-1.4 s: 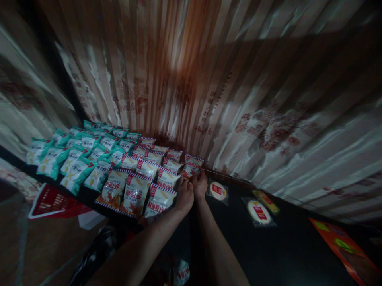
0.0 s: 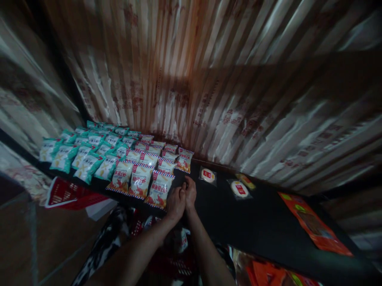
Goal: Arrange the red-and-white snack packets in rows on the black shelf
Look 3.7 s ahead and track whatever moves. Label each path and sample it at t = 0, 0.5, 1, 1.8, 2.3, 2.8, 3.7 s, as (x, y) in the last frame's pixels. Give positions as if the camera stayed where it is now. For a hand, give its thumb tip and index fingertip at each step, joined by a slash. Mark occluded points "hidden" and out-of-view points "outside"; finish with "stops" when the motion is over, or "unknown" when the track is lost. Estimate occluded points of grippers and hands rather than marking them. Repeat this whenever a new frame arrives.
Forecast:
left hand: (181, 191)/(184, 189) (186, 217)/(189, 217) (152, 218)/(154, 203) (154, 219)/(160, 204) (153, 217)/(160, 201) (153, 217)/(160, 202) (156, 238)/(166, 228)
right hand: (185, 184)/(184, 177) (190, 208)/(187, 198) (170, 202)/(170, 196) (163, 199)/(167, 194) (164, 196)/(167, 191) (163, 196)/(166, 190) (168, 219)/(167, 213)

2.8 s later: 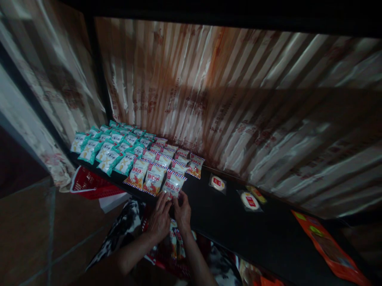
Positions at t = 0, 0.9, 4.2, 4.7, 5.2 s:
red-and-white snack packet: hidden hidden (164, 250) (175, 261) (188, 247)
left hand: (165, 214)/(172, 202) (167, 234)/(176, 226) (166, 231)/(164, 230) (177, 239)/(174, 235) (185, 248)/(182, 235)
right hand: (176, 196)/(178, 191) (180, 218)/(178, 212) (171, 254)/(166, 243) unknown

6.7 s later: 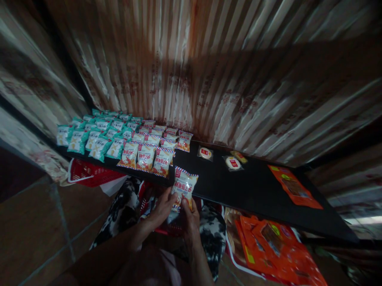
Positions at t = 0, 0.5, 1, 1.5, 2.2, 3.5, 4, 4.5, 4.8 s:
red-and-white snack packet: (183, 188) (185, 185) (193, 188) (182, 186) (179, 185) (186, 184) (193, 180) (193, 177) (193, 172)
left hand: (178, 192)/(178, 187) (180, 191)/(183, 188) (186, 191)/(184, 183) (182, 185)/(184, 181) (179, 181)/(183, 182) (189, 191)/(187, 179) (188, 190)/(186, 177) (186, 192)/(187, 180) (185, 189)/(187, 178)
right hand: (184, 199)/(186, 193) (188, 197)/(183, 198) (192, 200)/(197, 192) (182, 205)/(186, 193) (188, 203)/(186, 194) (182, 198)/(192, 187) (191, 188)/(199, 183) (193, 184)/(192, 184) (194, 180)/(194, 178)

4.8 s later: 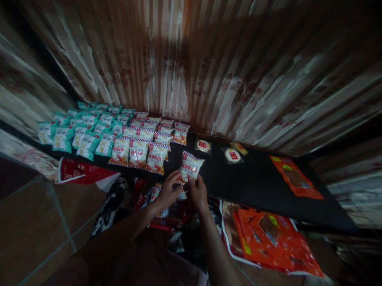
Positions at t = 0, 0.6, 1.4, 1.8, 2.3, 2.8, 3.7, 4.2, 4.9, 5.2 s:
red-and-white snack packet: (190, 168) (187, 163) (187, 146) (183, 141) (183, 140) stops
left hand: (181, 187)/(183, 174) (181, 182)/(182, 170) (185, 160)/(186, 153) (184, 153)/(184, 149) (183, 151)/(183, 147) (183, 149)/(184, 145) (182, 151)/(180, 147) stops
right hand: (191, 177)/(191, 174) (189, 170)/(189, 169) (189, 152)/(189, 150) (186, 147)/(186, 146) (185, 145)/(186, 143) (186, 143)/(188, 141) stops

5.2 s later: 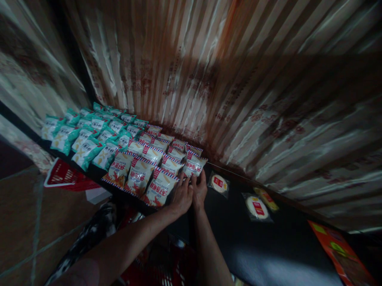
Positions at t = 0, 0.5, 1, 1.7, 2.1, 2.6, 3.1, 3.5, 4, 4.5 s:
left hand: (190, 187)/(189, 178) (190, 188)/(189, 179) (190, 194)/(190, 185) (186, 200)/(186, 191) (187, 194)/(187, 185) (188, 193)/(189, 185) (186, 195)/(189, 184) (186, 197)/(190, 185) (185, 211)/(190, 199) (181, 243)/(190, 225)
right hand: (194, 175)/(200, 169) (195, 175)/(202, 169) (195, 180)/(203, 174) (196, 182)/(203, 177) (196, 179)/(201, 172) (196, 177)/(199, 172) (195, 177)/(198, 171) (195, 178)/(200, 173) (195, 185)/(200, 179) (192, 215)/(192, 204)

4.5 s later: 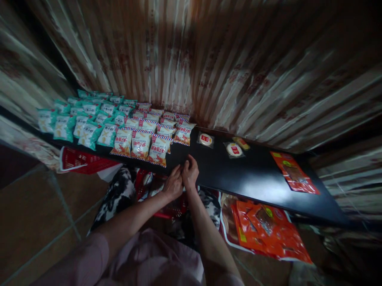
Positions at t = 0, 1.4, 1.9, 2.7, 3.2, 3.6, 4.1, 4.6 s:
red-and-white snack packet: hidden (161, 189) (161, 189) (158, 194) (163, 200) (163, 202) (159, 205) (160, 210)
left hand: (183, 180)/(188, 169) (159, 198)/(156, 194) (157, 195)/(156, 191) (153, 194)/(155, 188) (158, 193)/(158, 194) (161, 195)/(159, 196) (158, 200)/(160, 196) (160, 205)/(163, 197)

